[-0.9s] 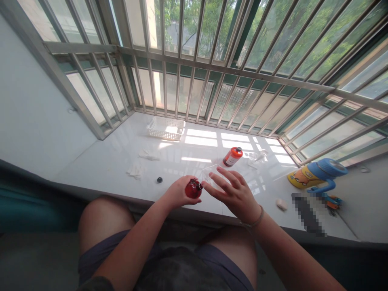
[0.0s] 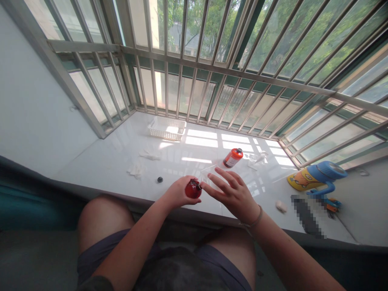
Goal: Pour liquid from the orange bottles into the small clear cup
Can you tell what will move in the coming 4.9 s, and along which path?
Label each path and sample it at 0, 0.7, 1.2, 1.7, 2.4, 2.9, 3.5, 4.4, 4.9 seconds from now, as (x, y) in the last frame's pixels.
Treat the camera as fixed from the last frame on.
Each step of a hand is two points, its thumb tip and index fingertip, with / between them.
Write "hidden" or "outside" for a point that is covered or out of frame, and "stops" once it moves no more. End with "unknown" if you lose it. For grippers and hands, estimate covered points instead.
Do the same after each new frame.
orange bottle: (193, 189) (189, 179) (197, 162) stops
small clear container: (208, 175) (231, 191) (230, 189) (229, 190) (230, 192) (229, 190) (231, 190) (231, 190) (237, 190)
white tissue: (134, 172) (134, 172) (134, 172) (136, 171) (140, 170) (181, 194) hidden hidden (201, 176)
left hand: (200, 203)/(197, 181) (198, 188)/(192, 172) (204, 166)/(194, 151) (154, 174)/(155, 167) (135, 171)/(134, 171) (186, 194)/(184, 189) (202, 214)/(199, 194) (186, 185)/(185, 175) (210, 194)/(206, 180)
right hand: (214, 188)/(202, 187) (222, 193)/(236, 184) (223, 190)/(236, 183) (224, 191)/(236, 183) (224, 192)/(236, 184) (224, 191)/(236, 184) (224, 192)/(237, 184) (224, 191)/(237, 183) (230, 191)/(243, 186)

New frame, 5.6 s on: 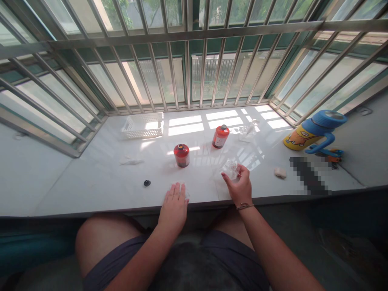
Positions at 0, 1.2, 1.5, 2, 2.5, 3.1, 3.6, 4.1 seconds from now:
small clear container: (230, 171) (237, 172) (235, 172) (234, 173) (233, 174) (222, 174) (217, 177) (217, 177)
white tissue: (186, 196) (190, 206) (168, 200) (145, 202) (123, 203) (111, 179) stops
white pump head: (133, 162) (133, 162) (133, 162) (133, 162) (133, 162) (133, 162) (141, 153) (153, 141)
left hand: (186, 200)/(186, 187) (184, 211)/(194, 201) (173, 199)/(172, 186) (197, 204)/(193, 187) (129, 198)/(123, 192) (151, 163)/(147, 157) (138, 162)/(142, 157) (156, 143)/(153, 140)
right hand: (223, 174)/(238, 165) (228, 173)/(243, 166) (226, 174)/(241, 166) (224, 174)/(239, 166) (224, 175)/(240, 166) (214, 180)/(227, 167) (212, 183)/(222, 167) (213, 181)/(222, 167)

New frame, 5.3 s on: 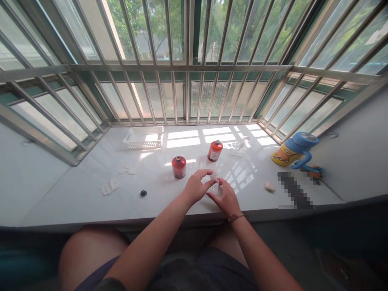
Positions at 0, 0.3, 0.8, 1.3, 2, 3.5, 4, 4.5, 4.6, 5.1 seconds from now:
black bottle cap: (143, 193) (143, 193) (143, 193) (143, 193) (143, 193) hidden (173, 193) (181, 157) (179, 158) (185, 166)
small clear container: (215, 189) (211, 187) (198, 197) (190, 201) (192, 202) (240, 175) stops
white pump head: (213, 176) (212, 182) (197, 195) (189, 199) (192, 199) (246, 167) (241, 167) stops
left hand: (216, 182)/(214, 175) (215, 193)/(213, 178) (209, 207)/(203, 189) (201, 211)/(194, 192) (200, 210)/(194, 192) (151, 196)/(150, 188) (169, 192)/(170, 186) (182, 176)/(170, 160) (186, 170)/(177, 156) (192, 174)/(186, 164)
right hand: (208, 192)/(217, 180) (210, 192)/(216, 180) (214, 201)/(212, 185) (205, 205)/(203, 190) (202, 208)/(204, 192) (244, 167)/(252, 160) (178, 203)/(173, 191) (178, 160)/(176, 157) (177, 159)/(174, 158) (186, 166)/(190, 164)

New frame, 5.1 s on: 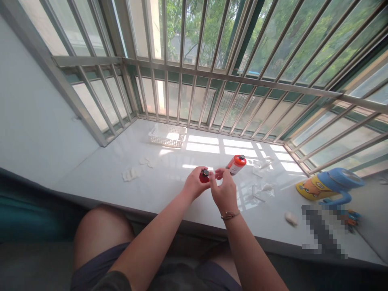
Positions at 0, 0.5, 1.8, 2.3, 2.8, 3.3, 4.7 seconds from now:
orange bottle: (204, 176) (204, 178) (234, 159) stops
orange bottle: (236, 164) (236, 164) (242, 161) (205, 159) (162, 159) (161, 159) (176, 166)
black bottle cap: (206, 172) (205, 174) (240, 152) stops
clear pump bottle: (261, 168) (261, 168) hidden (253, 162) (225, 159) (201, 173) (201, 173)
left hand: (213, 182)/(207, 170) (213, 183)/(207, 171) (252, 170)/(242, 148) (209, 163)/(207, 153) (166, 157)/(161, 150) (166, 158)/(162, 151) (181, 167)/(178, 158)
right hand: (211, 174)/(215, 172) (216, 175)/(218, 173) (265, 164)/(269, 158) (247, 162)/(248, 162) (226, 156)/(225, 149) (220, 176)/(218, 164) unknown

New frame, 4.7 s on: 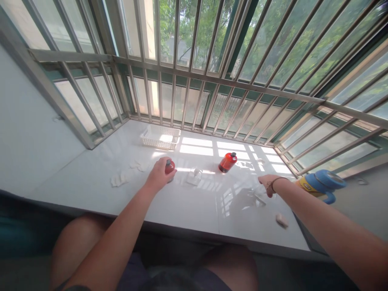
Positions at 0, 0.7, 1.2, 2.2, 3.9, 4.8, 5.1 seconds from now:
orange bottle: (169, 170) (169, 176) (158, 179) (161, 159) stops
clear pump bottle: (195, 177) (195, 177) (201, 181) (253, 201) stops
white tissue: (118, 179) (118, 179) (118, 179) (118, 179) (128, 184) (182, 189) (182, 189)
thin white pad: hidden hidden hidden (127, 175) (205, 186) hidden hidden
left hand: (174, 170)/(171, 161) (175, 179)/(174, 169) (164, 180)/(161, 169) (158, 206)/(152, 216) (129, 181)/(130, 185) (141, 172)/(143, 169) (142, 168)/(140, 168)

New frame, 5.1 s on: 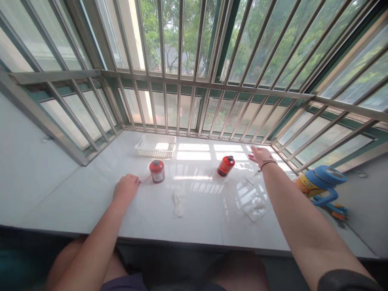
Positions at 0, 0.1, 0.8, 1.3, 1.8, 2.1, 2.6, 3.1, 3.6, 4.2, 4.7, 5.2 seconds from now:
white tissue: (179, 204) (179, 204) (179, 204) (179, 204) (179, 204) (179, 204) (179, 204) (179, 204) (179, 204) (179, 204) (129, 229) (216, 208)
thin white pad: (143, 179) (144, 179) (189, 189) hidden hidden hidden hidden hidden hidden hidden hidden hidden
thin white pad: (131, 178) (131, 178) (131, 178) (131, 178) (133, 177) (130, 178) (187, 177) hidden hidden hidden hidden hidden
left hand: (138, 181)/(137, 181) (139, 180)/(138, 182) (175, 198)/(180, 201) (132, 184)/(131, 179) (131, 178)/(130, 179) (127, 175)/(130, 176) (172, 190)/(175, 192) (167, 216)/(165, 223) (162, 208)/(156, 221) (157, 211)/(152, 225) (100, 213)/(101, 226) (94, 267)/(102, 278)
right hand: (249, 145)/(252, 147) (249, 146)/(251, 148) (191, 182)/(194, 190) (259, 145)/(258, 148) (249, 152)/(251, 155) (215, 170)/(214, 171) (188, 172)/(191, 178) (196, 176)/(199, 180) (233, 218)/(234, 220) (191, 226)/(185, 210) (128, 249)/(130, 226) (215, 219)/(216, 209)

